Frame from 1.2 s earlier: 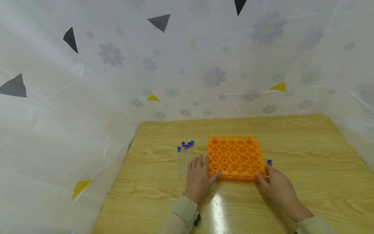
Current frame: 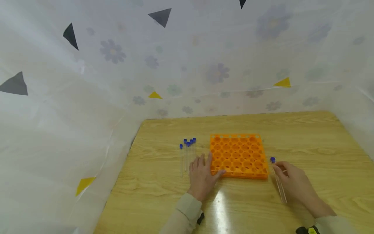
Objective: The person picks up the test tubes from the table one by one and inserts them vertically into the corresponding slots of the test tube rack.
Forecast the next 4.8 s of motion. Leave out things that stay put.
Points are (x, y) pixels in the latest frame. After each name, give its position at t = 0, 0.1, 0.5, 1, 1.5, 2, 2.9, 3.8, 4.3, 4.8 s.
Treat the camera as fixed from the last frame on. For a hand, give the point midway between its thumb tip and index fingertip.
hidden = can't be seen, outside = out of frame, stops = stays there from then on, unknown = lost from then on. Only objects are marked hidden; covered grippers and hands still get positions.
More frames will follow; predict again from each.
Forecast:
clear test tube with blue cap: (279, 181) (279, 181) (277, 183) (280, 183) (279, 180) (277, 173) (271, 157) (268, 159) (268, 162) (267, 163)
right hand: (275, 167) (277, 168) (278, 171) (280, 172) (280, 170) (277, 162) (274, 148) (272, 154) (271, 158) (270, 161)

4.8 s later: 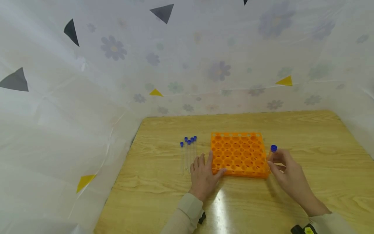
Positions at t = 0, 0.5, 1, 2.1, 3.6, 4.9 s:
right hand: (271, 159) (271, 160) (271, 162) (270, 167) (267, 168) (263, 161)

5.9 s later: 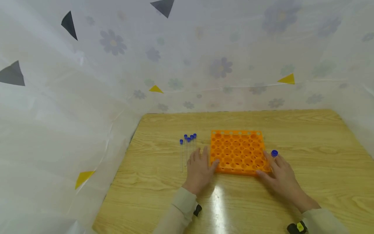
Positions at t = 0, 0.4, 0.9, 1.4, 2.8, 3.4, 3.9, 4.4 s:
clear test tube with blue cap: (195, 150) (195, 150) (195, 150) (195, 150) (199, 150) (199, 150) (199, 149) (202, 145)
left hand: (213, 154) (200, 152) (198, 148) (198, 147) (201, 152) (201, 153) (200, 151) (205, 143)

